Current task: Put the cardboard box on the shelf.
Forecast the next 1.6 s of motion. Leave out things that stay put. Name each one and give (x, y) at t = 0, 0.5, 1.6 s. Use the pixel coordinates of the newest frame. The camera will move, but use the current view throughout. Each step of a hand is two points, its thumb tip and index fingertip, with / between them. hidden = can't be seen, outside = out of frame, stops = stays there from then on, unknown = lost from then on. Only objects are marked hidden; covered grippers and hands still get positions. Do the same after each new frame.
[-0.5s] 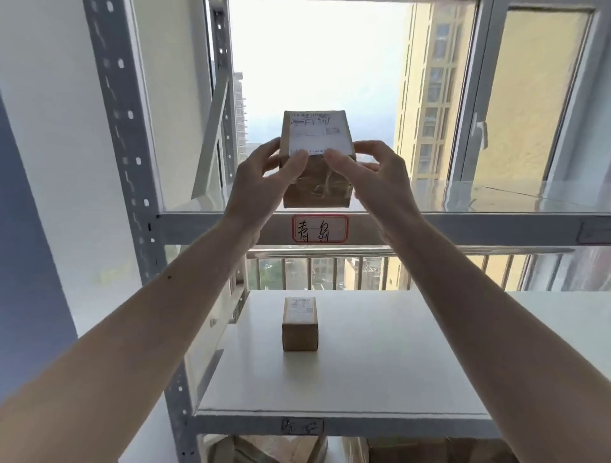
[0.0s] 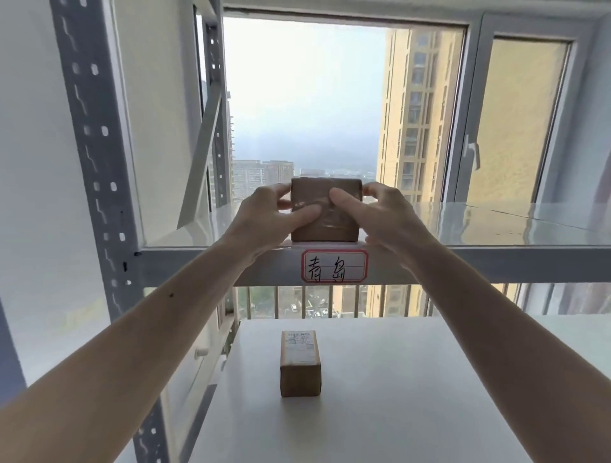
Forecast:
left hand: (320, 208)/(309, 193) (323, 226)/(308, 209) (316, 209)/(303, 199)
right hand: (331, 188)/(350, 188) (333, 217)/(348, 215) (322, 206)/(336, 200)

